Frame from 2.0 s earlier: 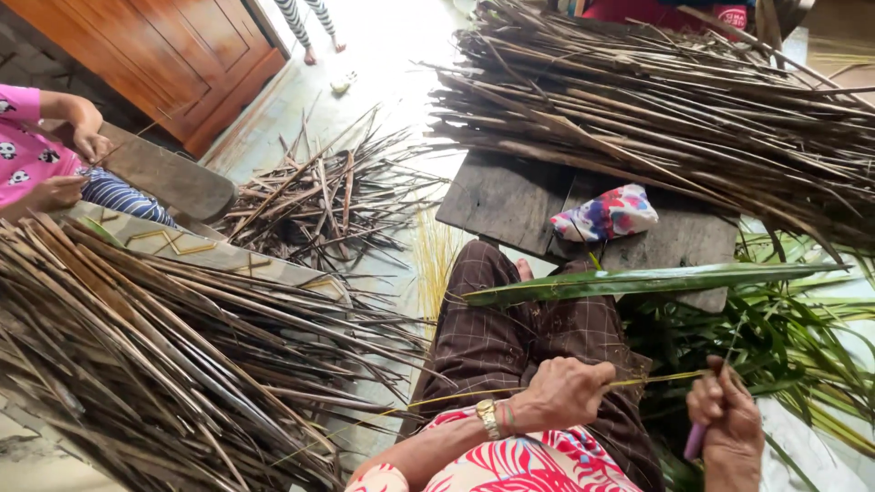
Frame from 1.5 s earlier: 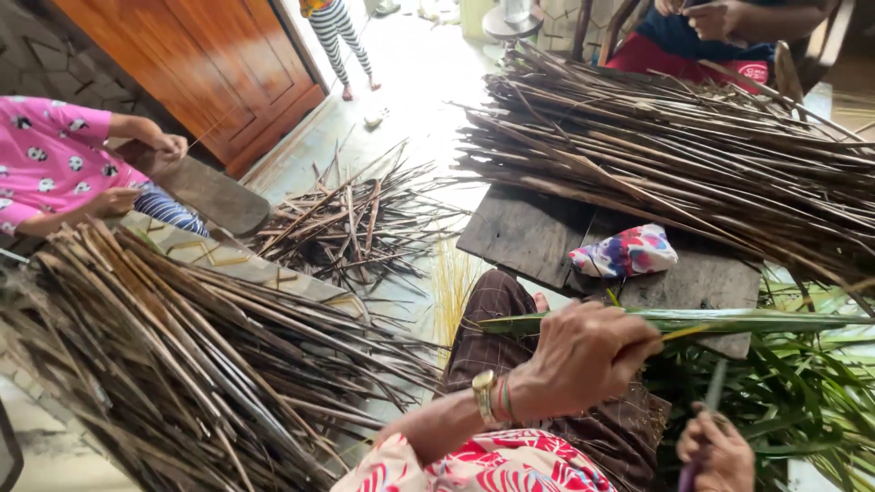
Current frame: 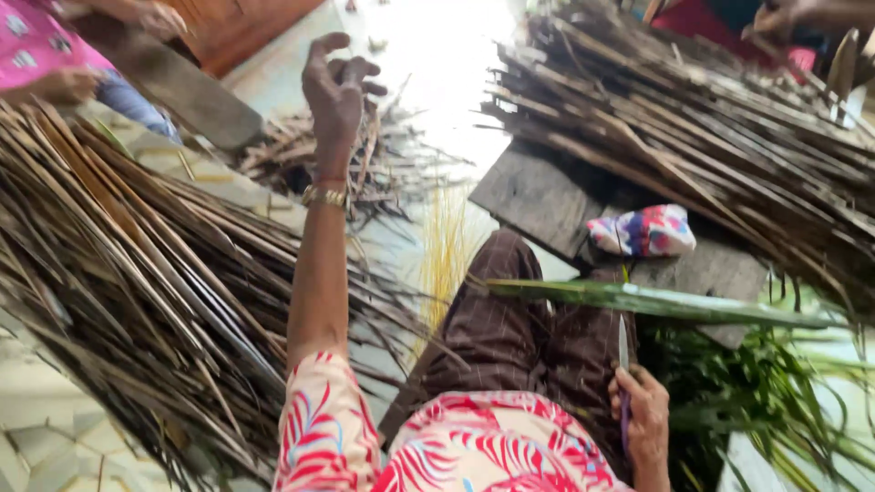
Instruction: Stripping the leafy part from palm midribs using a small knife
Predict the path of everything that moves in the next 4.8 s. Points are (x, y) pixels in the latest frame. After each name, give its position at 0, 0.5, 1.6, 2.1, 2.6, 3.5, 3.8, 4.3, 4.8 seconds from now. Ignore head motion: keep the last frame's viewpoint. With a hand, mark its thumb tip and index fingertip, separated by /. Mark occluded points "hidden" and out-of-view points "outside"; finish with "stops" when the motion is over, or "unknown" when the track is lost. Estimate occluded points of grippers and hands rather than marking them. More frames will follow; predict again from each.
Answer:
small knife with purple handle: (623, 376) (641, 370) (638, 371) (666, 380) (652, 395) (641, 382) (632, 362) (627, 351) (626, 354)
green palm leaflet with midrib: (649, 301) (649, 301) (698, 299) (727, 285) (751, 354) (716, 365) (706, 356) (686, 353) (693, 355)
left hand: (362, 63)/(348, 35) (446, 205)/(444, 201) (547, 281)/(546, 271) (614, 272)/(611, 273) (641, 327)/(633, 324) (629, 326)/(623, 324) (618, 318)/(618, 312) (616, 321)/(611, 322) (618, 323)/(614, 319)
right hand: (623, 373)/(615, 371) (639, 366)/(637, 362) (637, 365)/(634, 364) (665, 381)/(662, 378) (649, 391)/(642, 390) (638, 376)/(632, 376) (631, 362)/(623, 361) (621, 358)/(616, 354) (625, 359)/(617, 360)

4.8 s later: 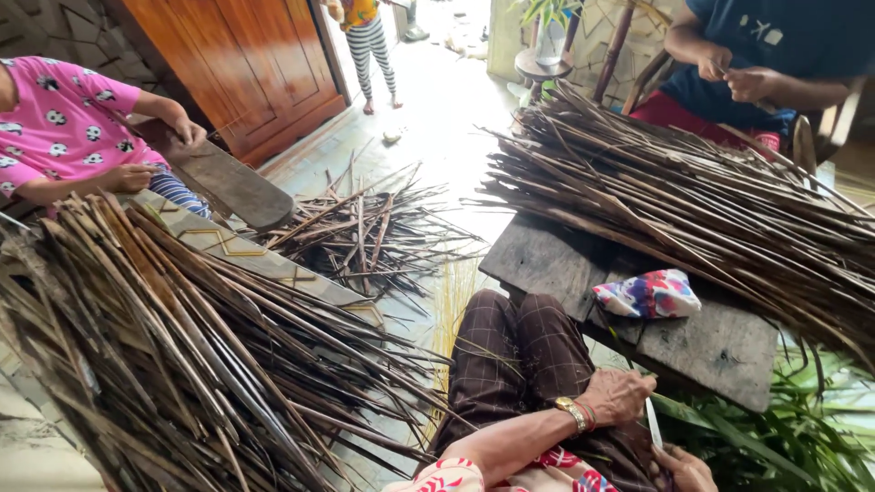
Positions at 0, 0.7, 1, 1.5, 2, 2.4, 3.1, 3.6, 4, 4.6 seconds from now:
small knife with purple handle: (656, 437) (662, 451) (660, 451) (653, 452) (653, 455) (655, 455) (657, 459) (658, 459) (656, 458) (658, 435)
green palm leaflet with midrib: (725, 432) (736, 444) stops

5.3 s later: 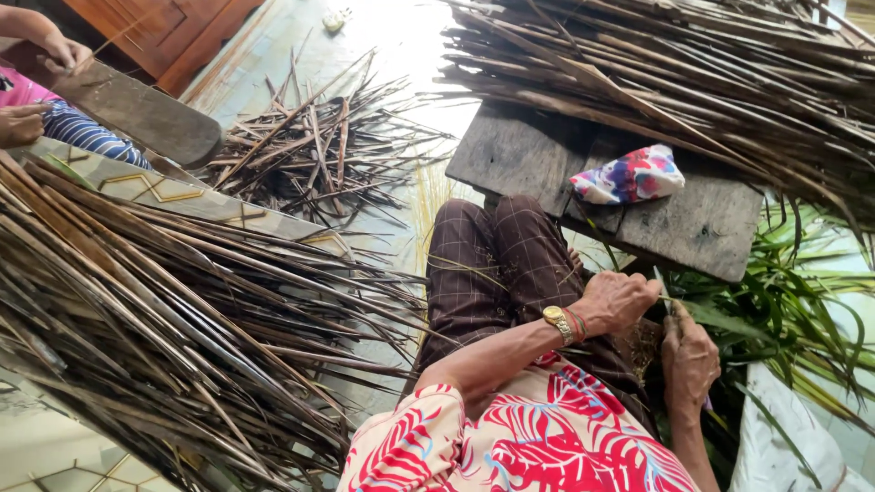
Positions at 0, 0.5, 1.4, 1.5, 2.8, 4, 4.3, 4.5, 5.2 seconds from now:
small knife with purple handle: (670, 307) (719, 345) outside outside (724, 342) (651, 447) (686, 371) (672, 372) (648, 395)
green palm leaflet with midrib: (718, 321) (726, 324) (718, 309) (681, 224) (733, 305) (674, 216) (663, 225) (660, 226) (657, 234)
left hand: (640, 297)/(637, 293) (614, 302)/(617, 295) (574, 212)/(571, 218) (593, 207)/(593, 211) (711, 326)/(709, 326) (654, 258)/(652, 261) (644, 266)/(643, 269) (639, 265)/(637, 268) (635, 271)/(632, 274)
right hand: (671, 323)/(677, 304) (713, 341)/(723, 329) outside outside (699, 324)/(690, 339) (634, 429)/(634, 440) (685, 366)/(687, 379) (680, 371)/(679, 379) (647, 388)/(651, 399)

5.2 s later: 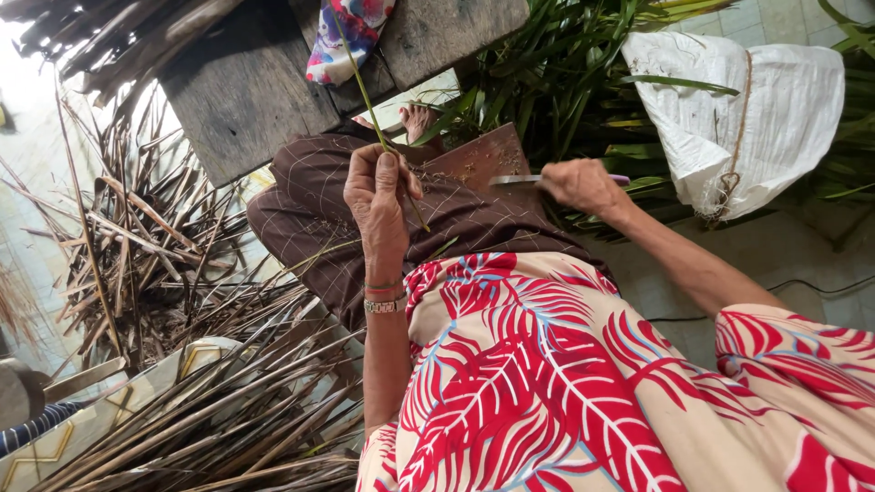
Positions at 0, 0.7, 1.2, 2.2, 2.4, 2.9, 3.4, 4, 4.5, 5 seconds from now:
small knife with purple handle: (550, 179) (553, 135) (577, 141) (520, 122) (503, 140) (546, 123) (639, 127) (599, 129) (542, 170) (528, 175)
green palm leaflet with midrib: (362, 93) (368, 95) (372, 96) (364, 101) (387, 112) (557, 72) (633, 119) (615, 99) (573, 85) (563, 83)
left hand: (386, 154)/(391, 154) (389, 157)/(394, 157) (393, 160)/(397, 160) (387, 165)/(390, 165) (402, 165)/(408, 165) (510, 184)/(514, 182) (499, 192)/(460, 124) (537, 173)/(544, 172) (527, 163)/(534, 164) (518, 170)/(523, 170)
right hand: (543, 176)/(555, 178) (546, 136)/(560, 145) (568, 138)/(583, 147) (513, 120)/(523, 125) (498, 148)/(500, 150) (519, 128)/(520, 129) (614, 114)/(619, 126) (607, 117)/(580, 127) (535, 176)/(536, 158) (524, 179)/(526, 165)

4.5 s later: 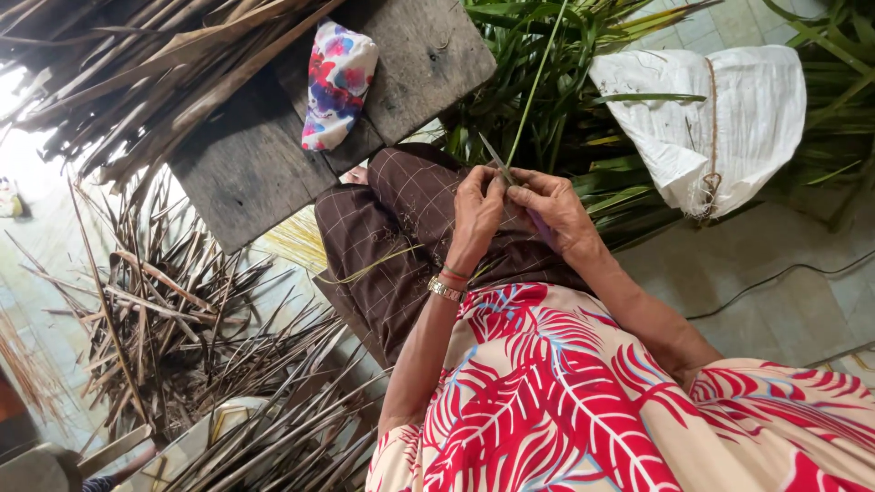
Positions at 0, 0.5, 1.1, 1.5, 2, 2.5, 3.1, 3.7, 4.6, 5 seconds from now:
small knife with purple handle: (513, 183) (501, 190) (519, 174) (525, 163) (515, 181) (536, 154) (497, 198) (513, 167) (534, 143) (499, 178)
green palm leaflet with midrib: (529, 102) (521, 102) (523, 108) (536, 111) (537, 118) (544, 133) (514, 125) (529, 132) (515, 159) (517, 127)
left hand: (497, 179)/(504, 179) (491, 186)/(496, 185) (495, 199)/(499, 202) (487, 211)/(491, 215) (489, 217)/(491, 219) (474, 243)/(476, 244) (467, 219)/(470, 222) (458, 242)/(461, 249) (419, 304)/(422, 309) (469, 220)/(477, 220)
right hand: (506, 190)/(507, 173) (498, 194)/(498, 180) (510, 166)/(510, 161) (519, 160)/(518, 153) (504, 179)/(509, 177) (528, 149)/(525, 152) (499, 199)/(493, 184) (512, 165)/(511, 158) (528, 138)/(534, 132) (494, 177)/(494, 168)

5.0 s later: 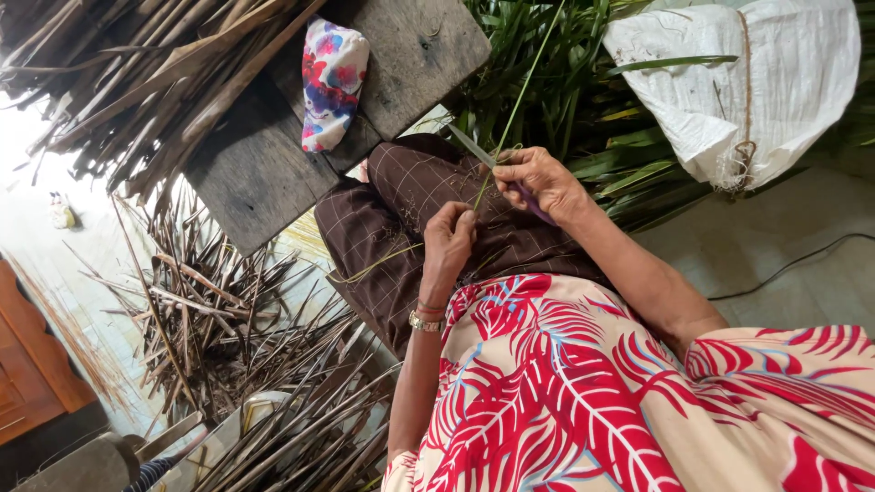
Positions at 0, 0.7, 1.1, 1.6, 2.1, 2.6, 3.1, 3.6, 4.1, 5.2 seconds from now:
small knife with purple handle: (500, 169) (517, 148) (542, 124) (536, 119) (529, 120) (492, 173) (490, 205) (493, 206) (483, 194) (535, 122)
green palm leaflet with midrib: (514, 116) (508, 148) (487, 185) (378, 222) (521, 131) (509, 122) (514, 127) (524, 127) (508, 112) (512, 151)
left hand: (471, 216)/(478, 215) (438, 281)/(447, 288) (391, 331)/(396, 331) (375, 263)/(383, 268) (471, 216)/(472, 214) (466, 206)/(470, 205) (469, 199)/(474, 201) (478, 203)/(484, 204) (474, 193)/(480, 202) (455, 263)/(463, 269)
right hand: (495, 169)/(494, 160) (510, 145)/(513, 138) (540, 118)/(528, 118) (531, 119)/(531, 98) (530, 130)/(534, 115) (491, 182)/(492, 173) (489, 213)/(479, 189) (494, 214)/(487, 193) (486, 196)/(485, 183) (534, 119)/(525, 113)

